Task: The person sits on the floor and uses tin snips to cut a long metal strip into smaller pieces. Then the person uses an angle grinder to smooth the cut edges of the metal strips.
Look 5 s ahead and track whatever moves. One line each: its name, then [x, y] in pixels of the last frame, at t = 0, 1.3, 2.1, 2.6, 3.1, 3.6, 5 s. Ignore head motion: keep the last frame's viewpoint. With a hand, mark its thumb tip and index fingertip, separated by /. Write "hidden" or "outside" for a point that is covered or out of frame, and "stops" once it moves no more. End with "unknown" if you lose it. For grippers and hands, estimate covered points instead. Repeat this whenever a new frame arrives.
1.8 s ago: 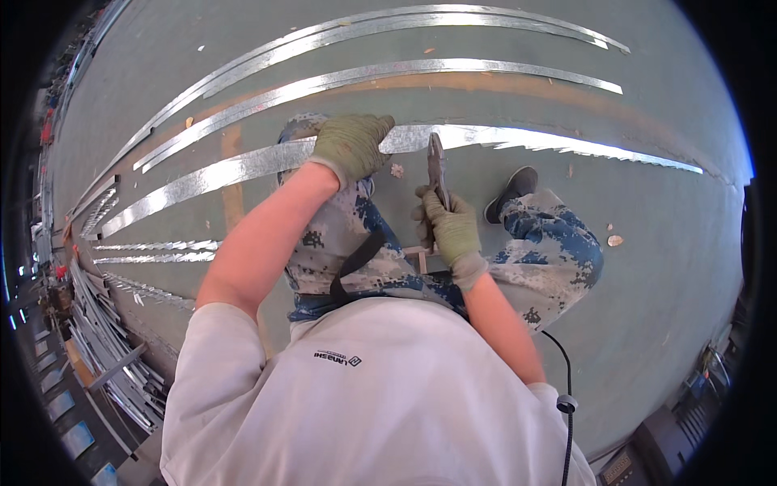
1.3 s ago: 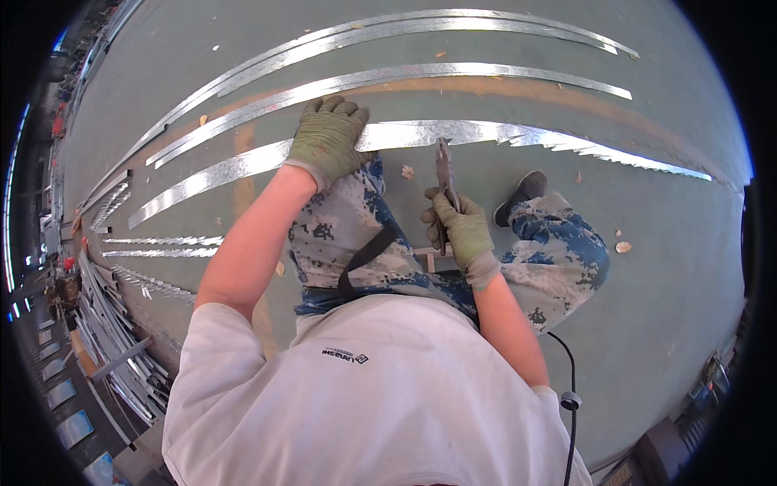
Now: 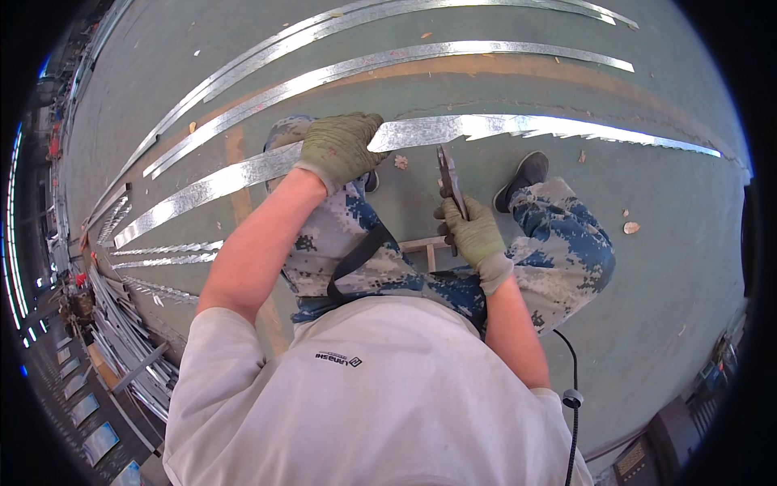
long notched silver metal strip: [410, 132] [410, 135] [409, 131] [412, 128] [407, 133] [388, 131] [404, 138]
metal pliers: [452, 185] [449, 185] [446, 187] [460, 162] [449, 179] [422, 189] [431, 190]
left hand: [385, 150]/[372, 130] [380, 156]/[377, 128] [378, 154]/[370, 124] [383, 153]/[375, 129] [379, 159]/[374, 117] [369, 154]/[362, 125] [391, 151]/[383, 129]
right hand: [444, 199]/[438, 208] [439, 202]/[430, 211] [444, 196]/[415, 202] [441, 187]/[440, 186] [439, 196]/[431, 199] [413, 208]/[412, 202] [422, 206]/[418, 203]

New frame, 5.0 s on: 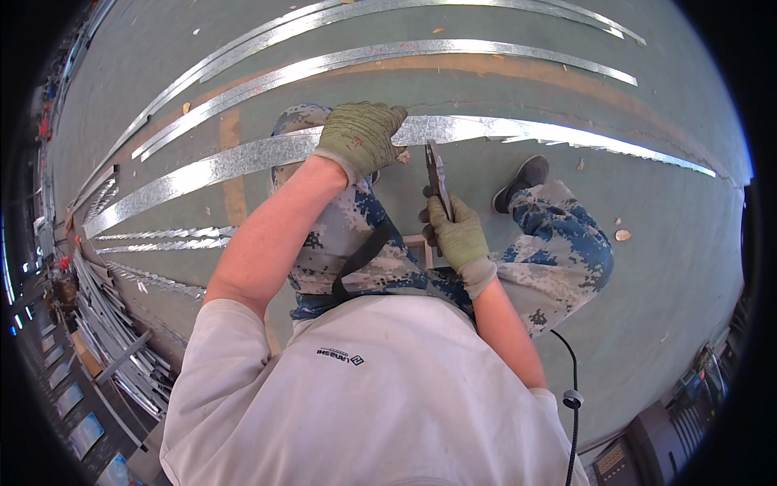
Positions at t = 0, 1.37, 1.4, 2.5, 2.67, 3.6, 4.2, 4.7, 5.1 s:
long notched silver metal strip: [415, 130] [397, 129] [397, 130] [406, 126] [408, 125] [410, 127] [406, 127] [399, 131] [397, 130]
left hand: [402, 142]/[395, 119] [362, 150]/[362, 103] [359, 152]/[359, 107] [385, 140]/[372, 118] [388, 138]/[376, 116] [383, 140]/[372, 122] stops
right hand: [429, 199]/[424, 196] [440, 203]/[411, 201] [439, 204]/[411, 202] [432, 205]/[425, 202] [432, 201]/[427, 198] [431, 197]/[428, 197] [426, 196]/[417, 204] stops

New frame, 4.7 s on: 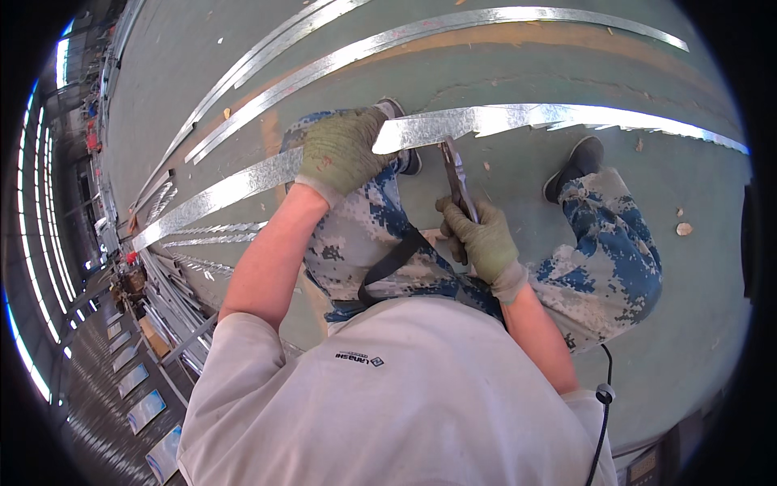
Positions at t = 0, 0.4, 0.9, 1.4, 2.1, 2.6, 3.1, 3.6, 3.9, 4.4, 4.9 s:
long notched silver metal strip: [419, 129] [416, 128] [393, 137] [397, 124] [359, 41] outside outside [407, 62] [408, 113] [410, 138] [411, 137]
metal pliers: [459, 183] [461, 184] [476, 188] [485, 200] [543, 207] [541, 175] [555, 177] [510, 163] [473, 183] [449, 196] [445, 195]
left hand: [395, 149]/[383, 122] [397, 146]/[384, 119] [357, 164]/[343, 109] [331, 158]/[344, 124] [257, 77]/[256, 66] [211, 69]/[221, 57] [211, 57]/[228, 39] [318, 93]/[332, 47] [351, 138]/[362, 98] [380, 157]/[389, 121] [388, 154]/[393, 117]
right hand: [444, 205]/[440, 211] [448, 208]/[440, 209] [461, 213]/[458, 216] [472, 222]/[468, 223] [526, 247]/[501, 219] [510, 225]/[480, 183] [525, 227]/[491, 189] [495, 195]/[479, 182] [464, 204]/[455, 202] [441, 221]/[438, 215] [436, 216]/[435, 221]

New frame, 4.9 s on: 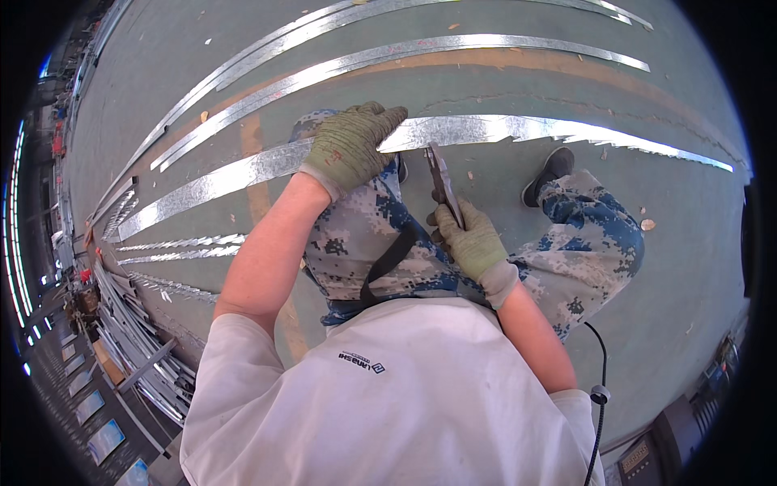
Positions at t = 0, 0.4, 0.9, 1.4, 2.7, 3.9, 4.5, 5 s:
long notched silver metal strip: [415, 132] [416, 132] [417, 133] [418, 133] [368, 137] [315, 146] stops
left hand: [392, 147]/[399, 112] [391, 148]/[401, 113] [391, 150]/[400, 114] [391, 147]/[402, 112] [291, 181]/[282, 126] [261, 170]/[254, 127] [275, 180]/[269, 135] [274, 177]/[274, 137]
right hand: [437, 207]/[433, 216] [431, 205]/[428, 219] [433, 213]/[424, 219] [437, 209]/[434, 218] [442, 207]/[440, 217] [448, 205]/[444, 204] stops

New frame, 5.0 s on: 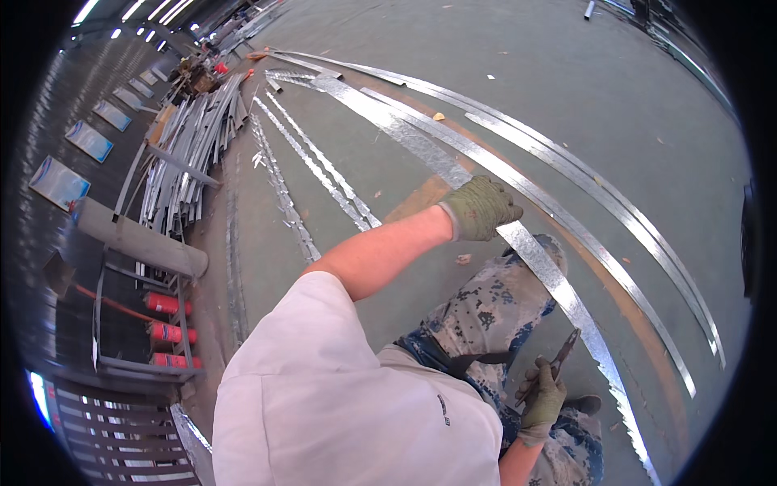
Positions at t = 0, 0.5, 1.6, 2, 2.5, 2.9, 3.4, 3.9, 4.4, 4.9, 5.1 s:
long notched silver metal strip: [524, 245] [575, 297] [558, 288] [563, 292] [562, 289] [570, 297] [572, 297] [581, 309] [592, 323] [619, 294] [629, 269]
metal pliers: [560, 357] [593, 381] [572, 372] [567, 378] [571, 387] [568, 390] [537, 364] stops
left hand: [488, 233]/[513, 214] [520, 241]/[548, 230] [507, 225]/[535, 219] [504, 224]/[530, 214] [507, 224]/[532, 216] [514, 233]/[539, 224] [515, 235]/[540, 226] [505, 224]/[539, 216] [502, 252]/[536, 230] [573, 262]/[612, 257] [591, 236]/[617, 232]
right hand: [546, 362]/[538, 360] [563, 378]/[553, 384] [546, 363]/[537, 364] [543, 367]/[537, 365] [557, 367]/[548, 366] [557, 371]/[549, 371] [585, 374]/[569, 365] [626, 389]/[619, 378] [653, 417]/[651, 397] [678, 393]/[672, 365] [688, 369]/[672, 344]

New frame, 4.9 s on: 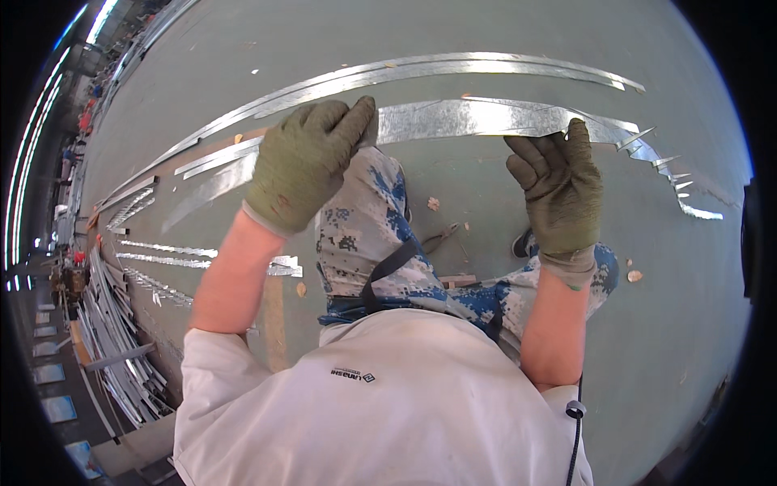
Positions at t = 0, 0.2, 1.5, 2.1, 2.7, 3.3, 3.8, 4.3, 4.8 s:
long notched silver metal strip: [407, 122] [389, 96] [346, 80] [366, 111] [357, 194] [359, 191] [355, 192] [348, 198] [345, 201]
left hand: [347, 142]/[369, 105] [323, 112]/[346, 85] [263, 112]/[262, 118] [318, 152]/[315, 158] [282, 230]/[277, 239] [278, 225]/[277, 231] [281, 225]/[284, 232] [286, 230]/[284, 235] [289, 235]/[289, 235]
right hand: [581, 129]/[544, 117] [565, 103]/[525, 104] [506, 58]/[490, 102] [514, 110]/[495, 130] [483, 166]/[462, 163] [483, 165]/[464, 160] [483, 166]/[462, 161] [486, 168]/[468, 161] [490, 170]/[475, 162]

